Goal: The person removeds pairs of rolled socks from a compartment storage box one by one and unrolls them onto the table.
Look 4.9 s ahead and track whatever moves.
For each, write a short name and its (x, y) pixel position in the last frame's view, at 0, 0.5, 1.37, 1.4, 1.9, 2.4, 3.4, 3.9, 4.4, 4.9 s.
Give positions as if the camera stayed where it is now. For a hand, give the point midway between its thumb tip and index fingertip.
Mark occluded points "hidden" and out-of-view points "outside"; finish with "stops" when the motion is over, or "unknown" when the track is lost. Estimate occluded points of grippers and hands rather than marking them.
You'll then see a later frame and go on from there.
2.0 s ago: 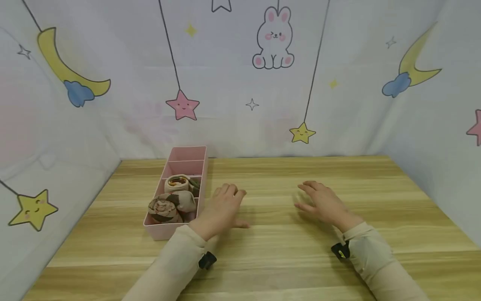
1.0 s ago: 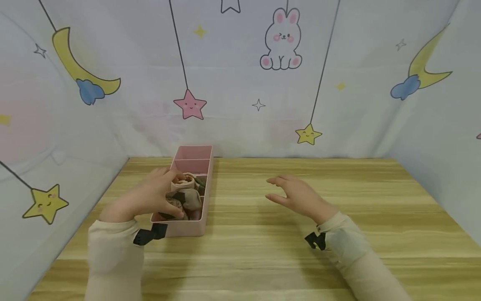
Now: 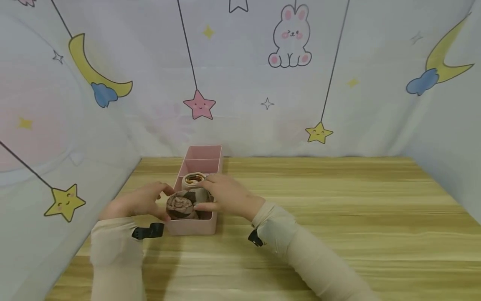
beige argyle sock: (186, 204) (182, 204) (178, 205) (178, 205) (178, 198) (182, 191) (225, 193) (241, 197) (253, 210) (261, 205)
left hand: (172, 207) (173, 208) (172, 208) (172, 208) (172, 209) (177, 205) (195, 187) (218, 189) (239, 203) (253, 213)
right hand: (193, 195) (183, 201) (179, 203) (178, 203) (179, 198) (183, 189) (222, 187) (241, 192) (256, 200) (266, 198)

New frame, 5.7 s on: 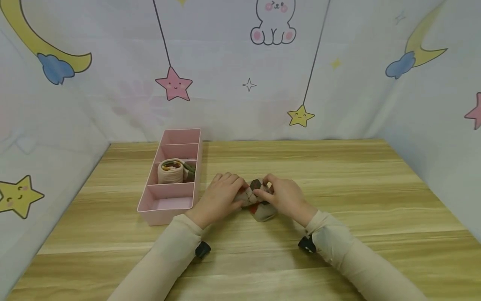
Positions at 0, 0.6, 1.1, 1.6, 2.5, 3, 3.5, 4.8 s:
beige argyle sock: (256, 199) (257, 200) (254, 201) (247, 207) stops
left hand: (241, 194) (242, 194) (237, 191) (230, 194) (228, 188) (230, 207) (239, 218) (239, 225)
right hand: (254, 188) (255, 187) (254, 195) (249, 201) (247, 201) (246, 197) (246, 193) (240, 187)

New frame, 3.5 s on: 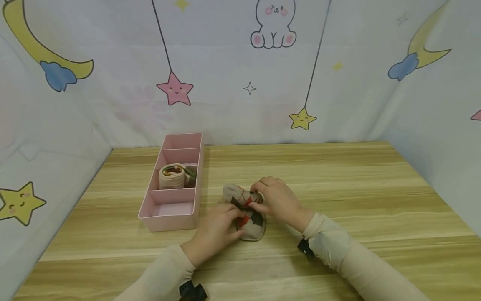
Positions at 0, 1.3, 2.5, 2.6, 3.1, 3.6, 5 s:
right hand: (247, 198) (242, 191) (243, 191) (243, 190) (243, 186) (244, 181) (248, 173)

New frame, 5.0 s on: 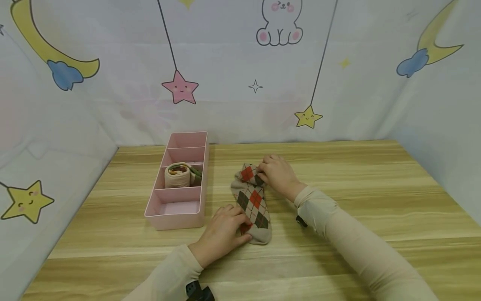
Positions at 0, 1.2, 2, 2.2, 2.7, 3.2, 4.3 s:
right hand: (254, 172) (253, 174) (255, 167) (255, 165) stops

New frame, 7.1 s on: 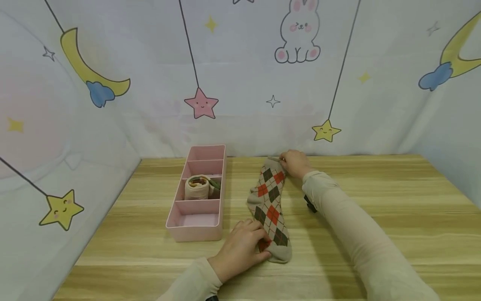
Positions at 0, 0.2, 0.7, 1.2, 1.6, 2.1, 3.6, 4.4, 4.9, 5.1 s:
beige argyle sock: (270, 209) (270, 209) (272, 209) (273, 207) (273, 206) (282, 198) (311, 210) (311, 215) stops
left hand: (265, 246) (265, 247) (263, 247) (264, 246) (262, 240) (269, 234) (301, 248) (281, 233) (252, 211) (239, 207)
right hand: (275, 160) (277, 158) (274, 161) (271, 164) (271, 161) (276, 154) (298, 165) (299, 159) (290, 158) (284, 158)

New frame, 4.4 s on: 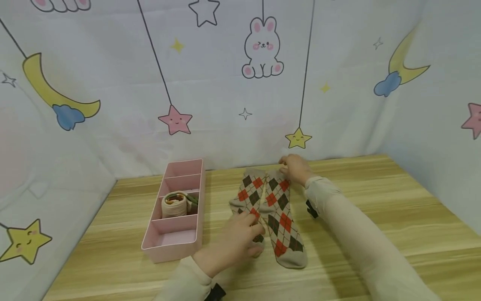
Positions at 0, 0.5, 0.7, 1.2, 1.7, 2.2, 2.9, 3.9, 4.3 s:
rolled cream and green socks: (177, 205) (177, 205) (177, 205) (177, 205) (177, 205) (177, 205) (167, 204) (168, 202) (167, 197)
left hand: (258, 240) (227, 222) (214, 219) (188, 219) (171, 226) (165, 230) stops
right hand: (274, 167) (266, 166) (260, 167) (239, 170) (208, 179) (178, 194) (172, 201) (173, 199) (172, 190)

